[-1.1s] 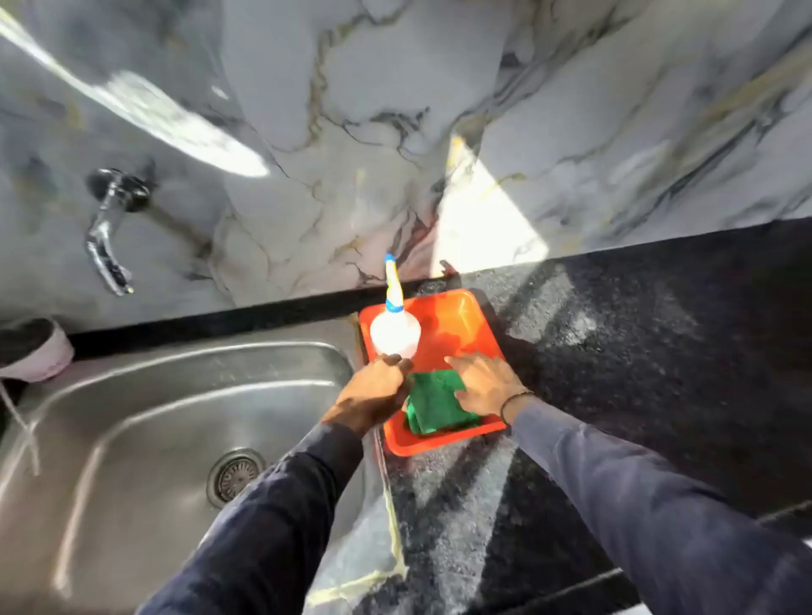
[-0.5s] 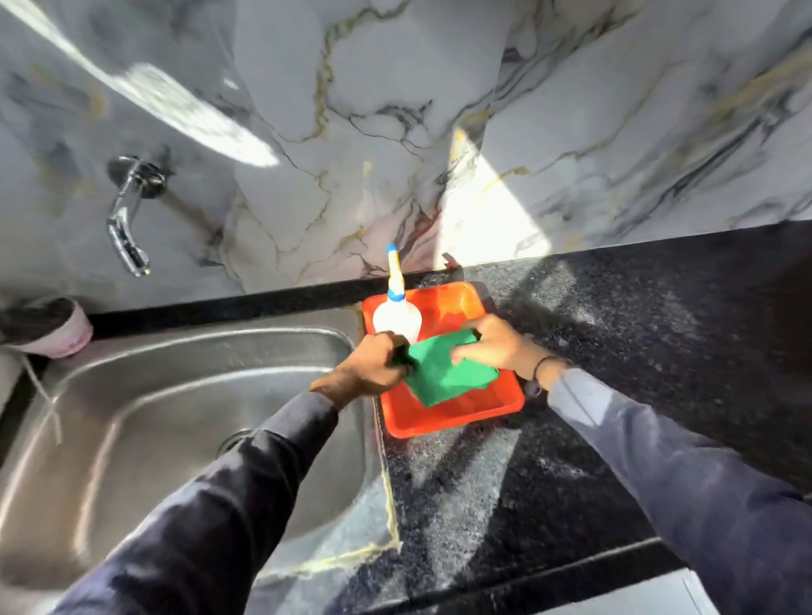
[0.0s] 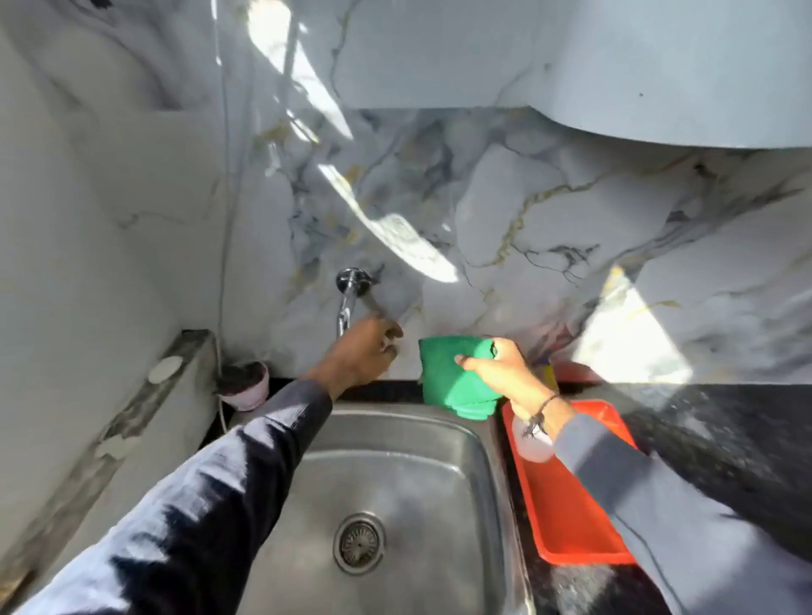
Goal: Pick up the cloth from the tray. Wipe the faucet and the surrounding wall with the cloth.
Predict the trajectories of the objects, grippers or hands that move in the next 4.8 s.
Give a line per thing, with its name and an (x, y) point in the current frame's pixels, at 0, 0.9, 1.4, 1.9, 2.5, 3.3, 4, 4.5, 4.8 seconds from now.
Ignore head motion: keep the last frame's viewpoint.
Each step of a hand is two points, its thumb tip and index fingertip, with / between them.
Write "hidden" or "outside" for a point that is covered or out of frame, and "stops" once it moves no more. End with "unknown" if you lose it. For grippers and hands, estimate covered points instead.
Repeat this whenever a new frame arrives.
green cloth: (457, 377) (362, 275) (342, 306) (328, 306) (348, 276) (326, 279) (365, 298) (361, 299) (347, 306)
left hand: (391, 347)/(396, 335) (323, 223)/(341, 191) stops
right hand: (457, 362)/(462, 354) (356, 285)/(360, 268) (351, 302)/(339, 302) (335, 298)/(323, 292) (325, 302)/(341, 286) (316, 317)/(331, 299) (362, 296)/(355, 295) (353, 285)/(358, 294) (319, 288)/(346, 300)

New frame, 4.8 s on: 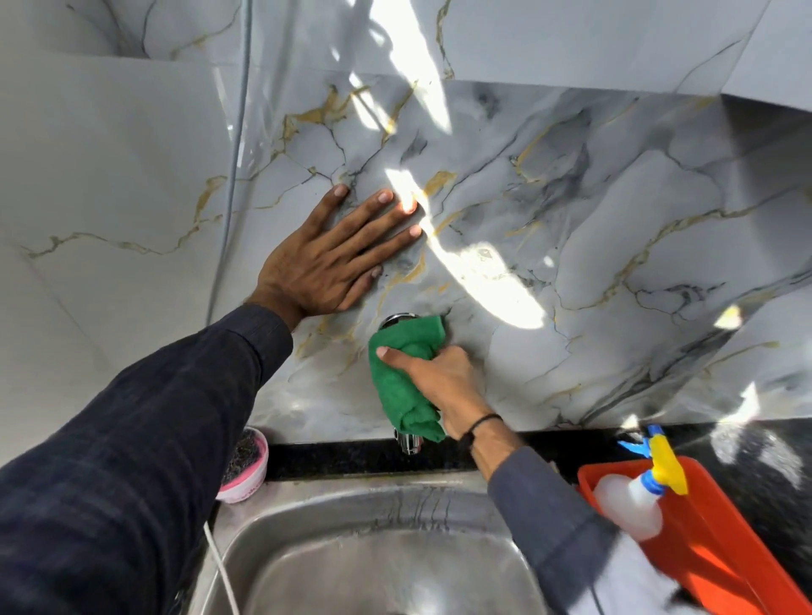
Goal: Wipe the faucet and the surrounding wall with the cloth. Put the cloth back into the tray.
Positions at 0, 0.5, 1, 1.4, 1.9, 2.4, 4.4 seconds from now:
green cloth: (407, 373) (400, 359) (403, 344) (403, 335) (414, 397) (413, 393) (592, 561)
left hand: (378, 261)/(413, 216) (377, 262)/(413, 217) (378, 262)/(412, 217) (377, 262)/(411, 215) (377, 260)/(410, 215) (376, 260)/(410, 214) (560, 522)/(578, 512)
right hand: (372, 352)/(398, 359) (371, 335)/(434, 338) (380, 351)/(401, 363) (383, 352)/(408, 348) (385, 412)/(427, 391) (377, 372)/(384, 380) (668, 536)/(640, 531)

